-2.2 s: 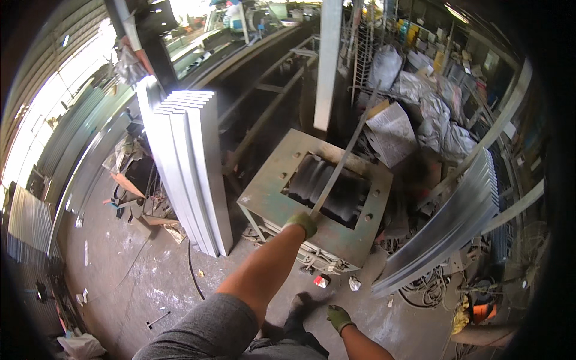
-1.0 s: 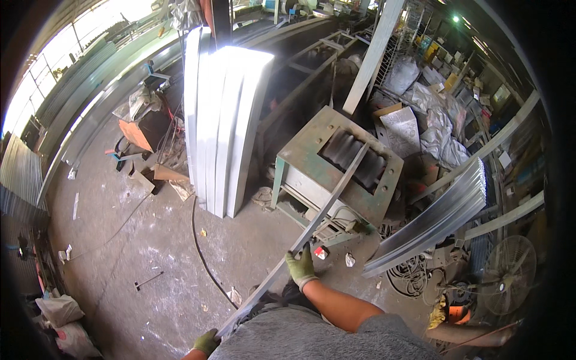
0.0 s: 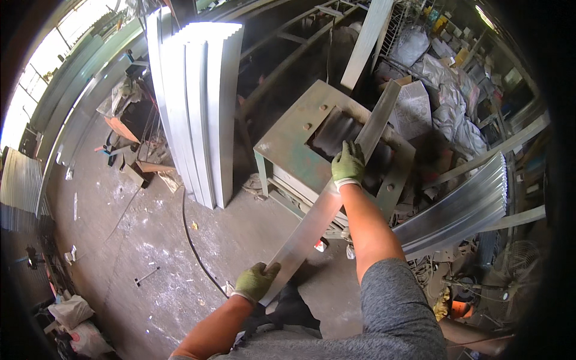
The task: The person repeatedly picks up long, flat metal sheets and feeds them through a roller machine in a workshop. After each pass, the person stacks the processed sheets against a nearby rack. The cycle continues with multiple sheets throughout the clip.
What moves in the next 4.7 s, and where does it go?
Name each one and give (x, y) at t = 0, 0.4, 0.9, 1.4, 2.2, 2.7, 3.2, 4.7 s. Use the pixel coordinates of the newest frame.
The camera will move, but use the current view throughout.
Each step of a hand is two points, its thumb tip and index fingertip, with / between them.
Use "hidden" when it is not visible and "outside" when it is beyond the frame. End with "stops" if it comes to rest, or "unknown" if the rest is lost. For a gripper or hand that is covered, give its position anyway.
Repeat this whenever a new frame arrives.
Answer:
long flat metal profile: (335, 191) (316, 218) (295, 250) (282, 266) (360, 144) (364, 136) (367, 135) (287, 249)
left hand: (278, 266)/(267, 272) (253, 290)/(248, 295) (224, 320)/(223, 323) (204, 338)/(206, 338) (317, 208)/(302, 209) (317, 215)/(302, 214) (332, 199)/(319, 200) (217, 333)/(212, 330)
right hand: (339, 154)/(344, 142) (320, 187)/(324, 173) (282, 243)/(287, 227) (248, 282)/(254, 267) (326, 191)/(332, 177) (334, 178)/(337, 169) (342, 147)/(344, 142) (245, 299)/(240, 290)

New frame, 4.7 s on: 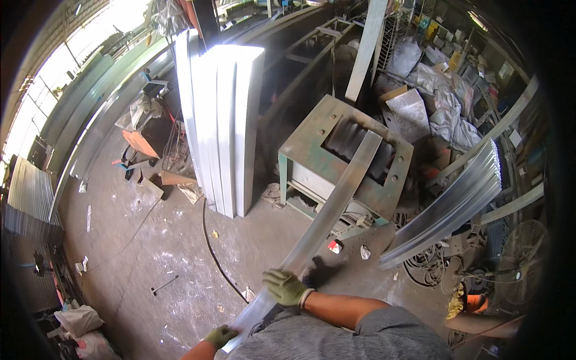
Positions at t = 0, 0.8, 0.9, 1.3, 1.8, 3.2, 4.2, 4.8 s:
long flat metal profile: (308, 245) (337, 197) (335, 203) (309, 235) (320, 206) (345, 169) (334, 202) (345, 190)
left hand: (240, 332)/(234, 331) (280, 295)/(279, 284) (271, 304)/(272, 292) (235, 339)/(236, 324) (244, 309)/(242, 299) (287, 260)/(283, 256) (257, 304)/(254, 295) (297, 257)/(288, 266)
right hand: (270, 292)/(266, 283) (301, 213)/(312, 220) (293, 225)/(304, 231) (249, 286)/(263, 290) (269, 249)/(273, 246) (362, 221)/(367, 213) (325, 197)/(330, 189) (344, 155)/(347, 158)

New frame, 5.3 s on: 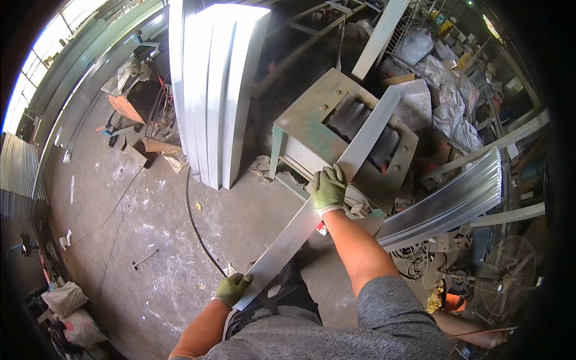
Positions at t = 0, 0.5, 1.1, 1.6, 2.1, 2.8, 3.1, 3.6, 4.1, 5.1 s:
long flat metal profile: (322, 200) (300, 229) (306, 217) (358, 145) (374, 120) (377, 115) (378, 115) (373, 123) (359, 143) (345, 175)
left hand: (252, 277)/(246, 283) (222, 308)/(219, 310) (225, 306)/(219, 306) (314, 201)/(301, 203) (329, 185)/(314, 187) (343, 178)/(332, 176) (343, 168)/(332, 169) (337, 184)/(325, 183) (312, 212)/(296, 218) (297, 244)/(283, 247)
right hand: (316, 175)/(320, 176) (279, 226)/(283, 221) (281, 224)/(287, 210) (330, 172)/(336, 160) (345, 155)/(347, 151) (351, 147)/(353, 141) (355, 142)/(357, 135) (344, 156)/(347, 147) (335, 165)/(337, 158) (323, 183)/(324, 179)

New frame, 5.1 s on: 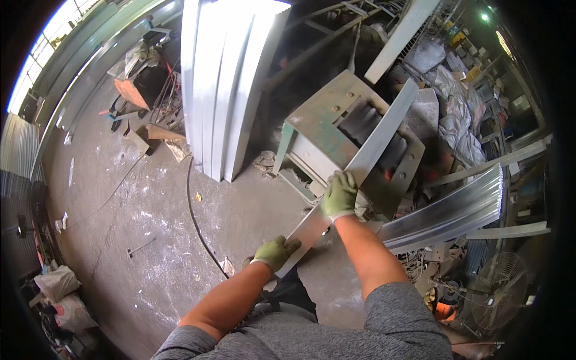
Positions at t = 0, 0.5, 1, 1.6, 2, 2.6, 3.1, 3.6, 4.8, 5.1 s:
long flat metal profile: (351, 178) (303, 226) (300, 212) (393, 191) (373, 168) (273, 227) (326, 193) (355, 171) (295, 231) (334, 189)
left hand: (298, 243)/(284, 245) (232, 299)/(222, 298) (184, 299)/(175, 297) (202, 265)/(197, 245) (147, 247)/(129, 234) (160, 289)/(143, 263) (239, 285)/(234, 280) (289, 255)/(277, 248) (215, 316)/(213, 308) (254, 278)/(250, 273)
right hand: (329, 184)/(330, 180) (258, 255)/(260, 247) (319, 214)/(312, 205) (389, 197)/(371, 178) (352, 190)/(352, 182) (269, 235)/(261, 222) (318, 207)/(314, 197) (359, 165)/(356, 161) (274, 257)/(265, 248) (326, 196)/(315, 187)

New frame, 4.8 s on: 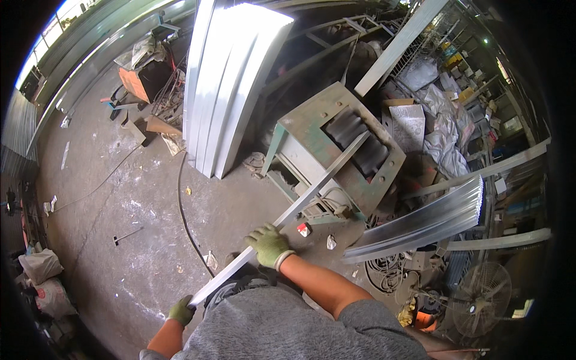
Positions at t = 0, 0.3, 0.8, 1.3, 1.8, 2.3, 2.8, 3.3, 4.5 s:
long flat metal profile: (279, 225) (317, 187) (330, 181) (305, 206) (284, 226) (303, 200) (284, 220) (301, 201) (286, 224)
left hand: (196, 304)/(194, 297) (237, 266)/(233, 262) (276, 231)/(265, 239) (236, 255)/(234, 262) (199, 281)/(198, 289) (227, 261)/(223, 264) (196, 287)/(194, 291) (224, 259)/(219, 265) (201, 310)/(202, 299)
right hand: (258, 247)/(250, 238) (309, 193)/(300, 183) (324, 152)/(328, 159) (296, 181)/(302, 189) (257, 217)/(265, 224) (287, 186)/(295, 192) (245, 227)/(252, 233) (275, 204)/(285, 209) (224, 257)/(235, 261)

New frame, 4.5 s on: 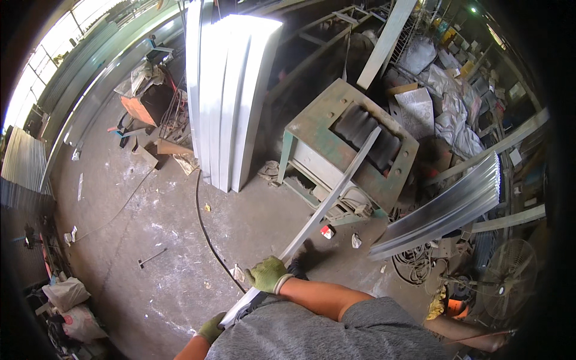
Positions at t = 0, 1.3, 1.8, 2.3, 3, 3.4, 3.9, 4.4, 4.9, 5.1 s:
long flat metal profile: (308, 230) (344, 180) (340, 195) (312, 222) (306, 230) (317, 215) (278, 250) (329, 172) (296, 167) (271, 151)
left hand: (231, 323)/(231, 313) (288, 239)/(281, 245) (290, 250)/(283, 257) (242, 292)/(239, 294) (232, 300)/(230, 302) (255, 277)/(250, 281) (210, 321)/(208, 323) (222, 286)/(223, 283) (273, 218)/(241, 172) (305, 171)/(251, 122)
right hand: (249, 270)/(260, 273) (320, 159)/(327, 170) (319, 171)/(329, 181) (271, 224)/(281, 232) (260, 239)/(271, 246) (287, 208)/(296, 216) (234, 273)/(238, 268) (369, 159)/(349, 149) (286, 196)/(284, 193) (269, 208)/(272, 204)

